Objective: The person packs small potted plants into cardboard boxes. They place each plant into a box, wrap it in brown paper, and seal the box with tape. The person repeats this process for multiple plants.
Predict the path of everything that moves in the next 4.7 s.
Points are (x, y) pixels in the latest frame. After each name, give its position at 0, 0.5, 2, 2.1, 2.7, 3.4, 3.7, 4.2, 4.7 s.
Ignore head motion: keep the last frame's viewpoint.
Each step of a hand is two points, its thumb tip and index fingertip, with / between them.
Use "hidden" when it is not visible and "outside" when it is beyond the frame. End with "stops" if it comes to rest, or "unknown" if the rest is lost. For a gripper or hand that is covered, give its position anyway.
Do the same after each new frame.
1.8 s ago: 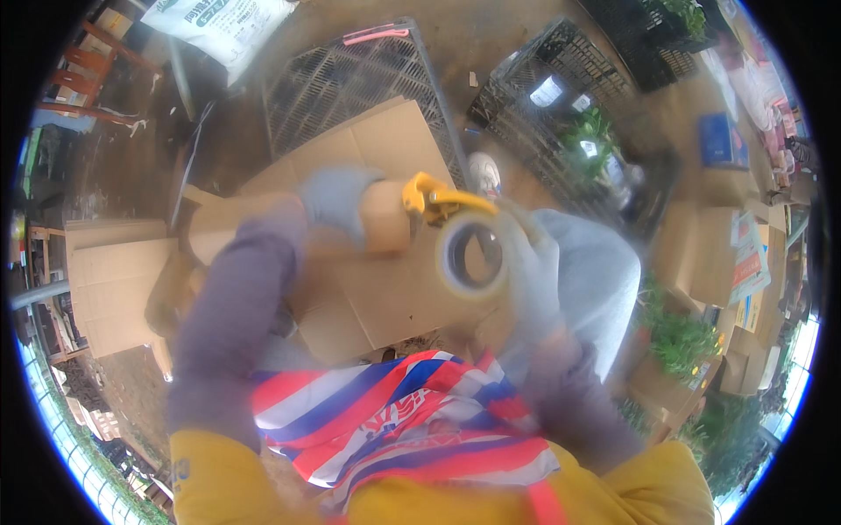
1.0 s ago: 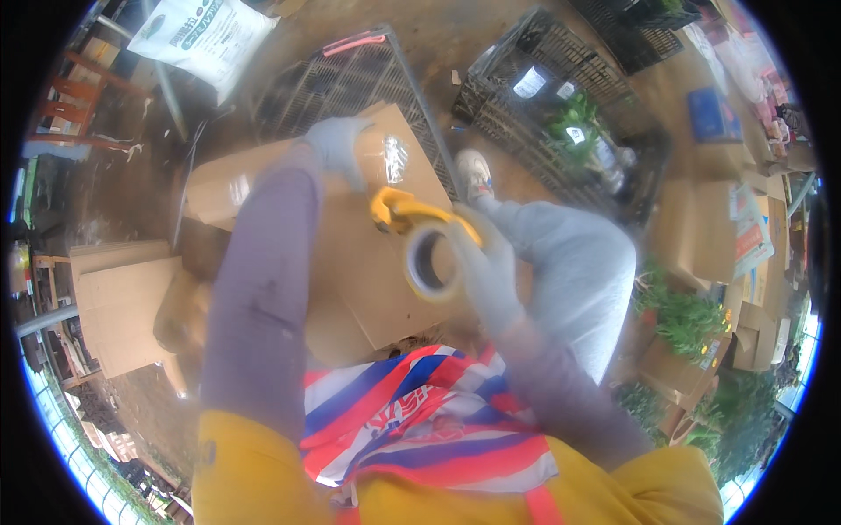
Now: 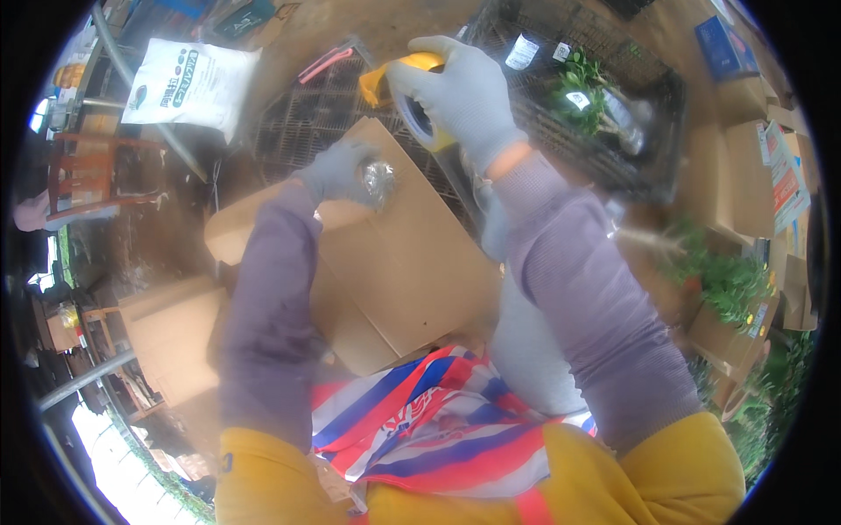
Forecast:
rolled cardboard tube package: (292, 207) (296, 242) (217, 267) (216, 268) (225, 302) (217, 324) (225, 325) (210, 300) (280, 241)
yellow tape dispenser: (413, 102) (390, 106) (371, 163) stops
left hand: (373, 201)/(377, 164) (381, 253)/(386, 233) (235, 307)/(246, 263) (234, 307)/(246, 264) (228, 323)/(229, 287) (245, 346)/(242, 308) unknown
right hand: (396, 74)/(415, 54) (367, 102)/(382, 70) (340, 305)/(342, 247) (333, 313)/(335, 244) (315, 357)/(296, 284) (319, 391)/(287, 348) (314, 354)/(298, 320) (359, 249)/(324, 266) (398, 195)/(370, 202)

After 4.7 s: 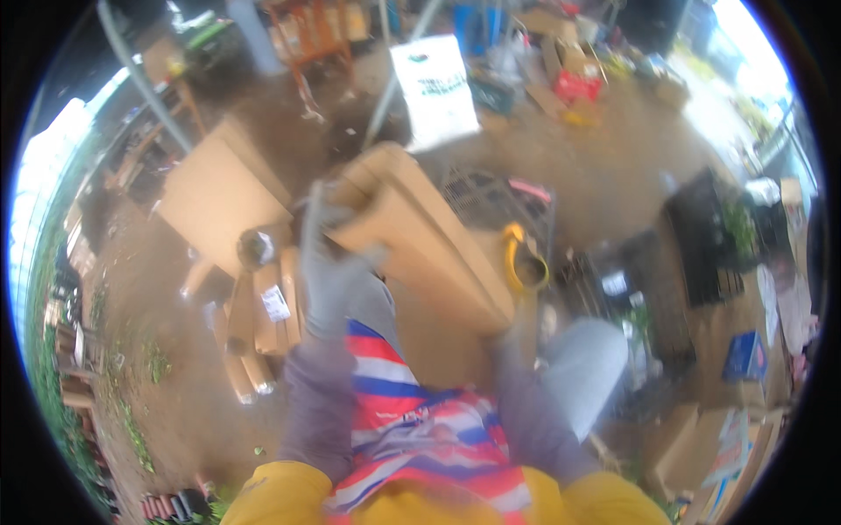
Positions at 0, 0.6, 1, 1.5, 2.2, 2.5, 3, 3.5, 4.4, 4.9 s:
rolled cardboard tube package: (423, 243) (402, 250) (381, 263) (384, 259) (449, 252) (464, 269) (470, 262) (471, 265) (500, 283) (502, 285)
white shipping label: (614, 282) (614, 282) (614, 282) (630, 297) (603, 285) (554, 244) (532, 271) (524, 288) (578, 304) (572, 290)
left hand: (373, 242)/(338, 197) (327, 188)/(332, 184) (307, 174)/(305, 171) (319, 155)/(320, 158) (416, 246)/(412, 246) (458, 294)/(439, 280) (462, 292)/(442, 276) (467, 313)/(436, 292) (501, 338)/(475, 316) (499, 332)/(488, 308)
right hand: (517, 292)/(495, 282) (637, 284)/(637, 279) (609, 291)/(608, 289) (618, 300)/(620, 296) (613, 330)/(621, 318) (548, 306)/(561, 296) (508, 304)/(518, 285) (515, 313)/(522, 280) (555, 320)/(576, 308) (556, 301)/(571, 296)

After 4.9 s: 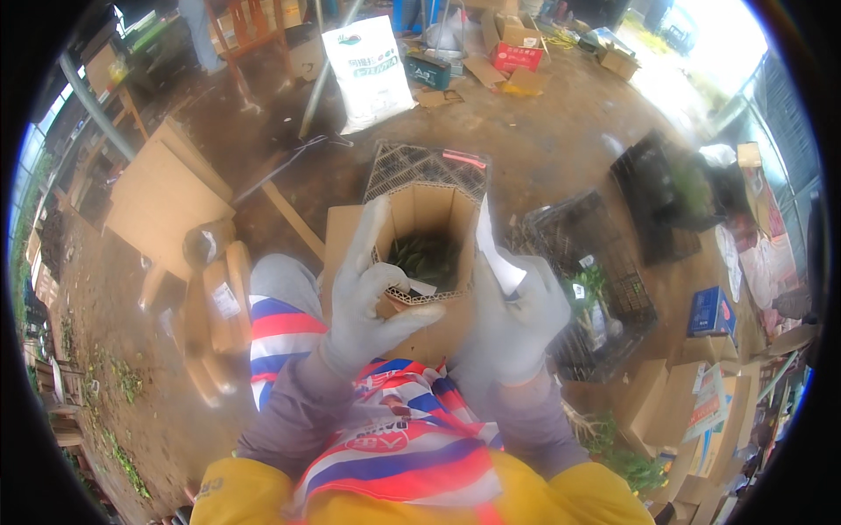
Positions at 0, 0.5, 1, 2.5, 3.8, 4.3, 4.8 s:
rolled cardboard tube package: (423, 256) (414, 252) (402, 253) (390, 242) (215, 202) (228, 257) (260, 259)
white shipping label: (497, 252) (493, 236) (374, 235) (411, 210) (182, 167) (225, 275) (290, 295)
left hand: (429, 303)/(412, 280) (416, 291)/(389, 275) (339, 232)/(330, 228) (399, 269)/(382, 265) (187, 237)/(193, 224) (248, 291)/(250, 284) (291, 302)/(285, 297)
right hand: (483, 265)/(497, 258) (478, 266)/(495, 243) (407, 211)/(388, 161) (426, 189)/(421, 186) (501, 216)/(488, 215) (494, 243)/(491, 241) (488, 251)/(482, 256)

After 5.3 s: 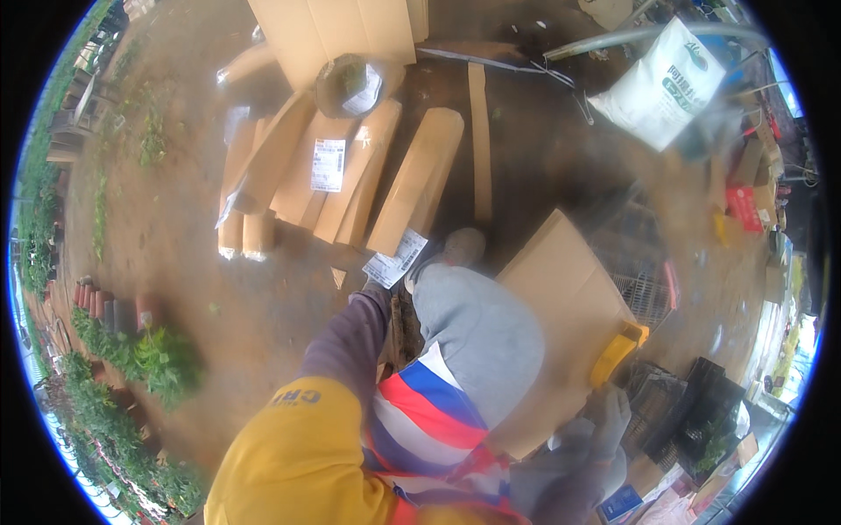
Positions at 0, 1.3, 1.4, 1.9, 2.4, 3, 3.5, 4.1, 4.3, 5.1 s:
rolled cardboard tube package: (418, 181) (440, 164) stops
yellow tape dispenser: (618, 354) (618, 354) (618, 354) (618, 354) (618, 354) (618, 354) (618, 354) (618, 354) (636, 338) (658, 264)
flat cardboard sheet: (565, 322) (565, 322) (565, 322) (565, 322) (522, 297) (549, 291) (548, 290) (563, 294) (557, 296) (551, 300)
left hand: (391, 251)/(393, 245) (388, 266)/(391, 266) (389, 267)/(392, 267) (379, 182)/(384, 173) (473, 237)/(457, 224) (518, 272)/(513, 225) (483, 359)/(530, 343) (500, 358)/(500, 356) (498, 374)/(501, 368) (491, 379)/(501, 376)
right hand: (614, 390)/(606, 385) (607, 393)/(599, 385) (606, 393)/(598, 386) (580, 406)/(593, 400) (511, 381)/(518, 375) (512, 378)/(519, 379) (515, 381)/(514, 379) (569, 377)/(582, 376) (601, 328)/(608, 335) (645, 289)/(651, 284)

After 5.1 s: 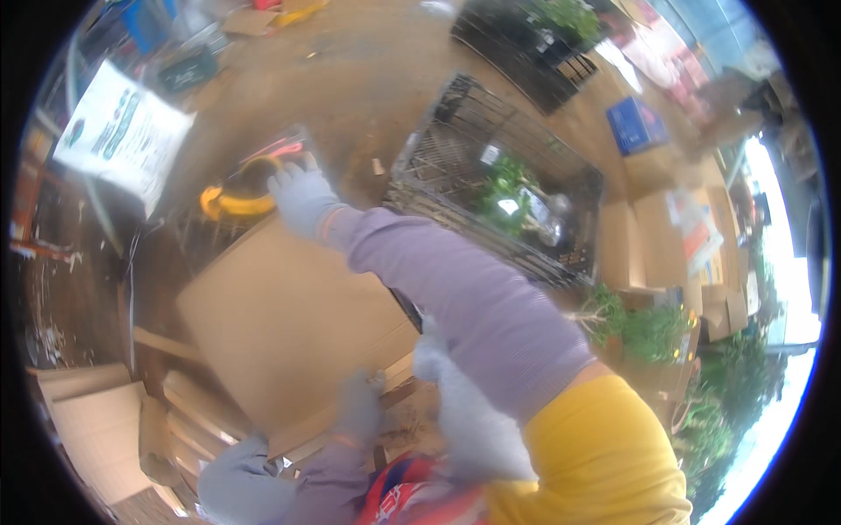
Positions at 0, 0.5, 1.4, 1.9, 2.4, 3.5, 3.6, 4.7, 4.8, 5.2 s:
flat cardboard sheet: (296, 328) (287, 313) (291, 317) (299, 318) (290, 334) (280, 327) (280, 330) (277, 337) (274, 337) (279, 343)
leafy plant with wrapped roots and number tag: (515, 213) (506, 221) (505, 226) (540, 196) (454, 147) (298, 343) (296, 343) (298, 335) (297, 338) (286, 357)
left hand: (379, 396)/(382, 379) (341, 422)/(349, 394) (338, 434)/(351, 399) (352, 416)/(361, 385) (361, 397)/(358, 378) (364, 395)/(362, 386) (367, 394)/(365, 386) (369, 382)/(363, 377) (372, 386)/(368, 380) (361, 376)/(355, 368)
right hand: (286, 195)/(283, 182) (551, 236)/(564, 211) (545, 234)/(546, 224) (590, 217)/(592, 201) (504, 204)/(497, 195) (376, 338)/(363, 308) (377, 337)/(363, 305) (388, 319)/(376, 292) (385, 322)/(372, 296) (389, 346)/(364, 325)

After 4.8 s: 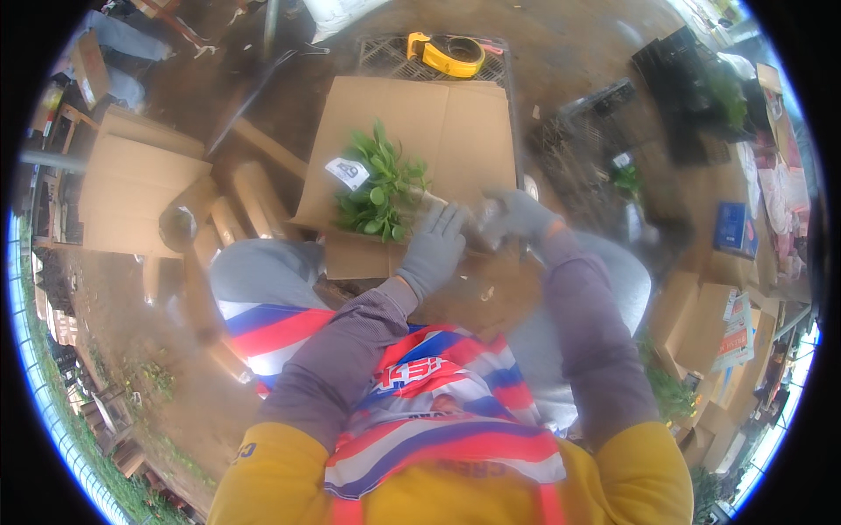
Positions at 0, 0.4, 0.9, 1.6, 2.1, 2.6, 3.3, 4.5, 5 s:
flat cardboard sheet: (410, 157) (406, 167) (404, 160) (394, 153) (395, 152) (401, 163) (386, 189) (415, 169) (417, 165)
leafy plant with wrapped roots and number tag: (399, 193) (392, 192) (380, 157) (386, 135) (387, 125) (388, 152) (417, 175) (438, 133) (493, 92)
left hand: (461, 248)/(458, 243) (456, 236)/(454, 227) (459, 197)/(453, 192) (478, 168)/(473, 165) (439, 248)/(444, 233) (443, 259)/(434, 244) (409, 296)/(405, 287) (412, 291)/(402, 276) (427, 277)/(435, 238)
right hand: (489, 217)/(488, 193) (493, 225)/(483, 199) (496, 230)/(498, 189) (489, 204)/(492, 163) (487, 196)/(495, 150) (495, 210)/(497, 173) (492, 221)/(498, 191) (512, 187)/(518, 172) (553, 173)/(554, 149)

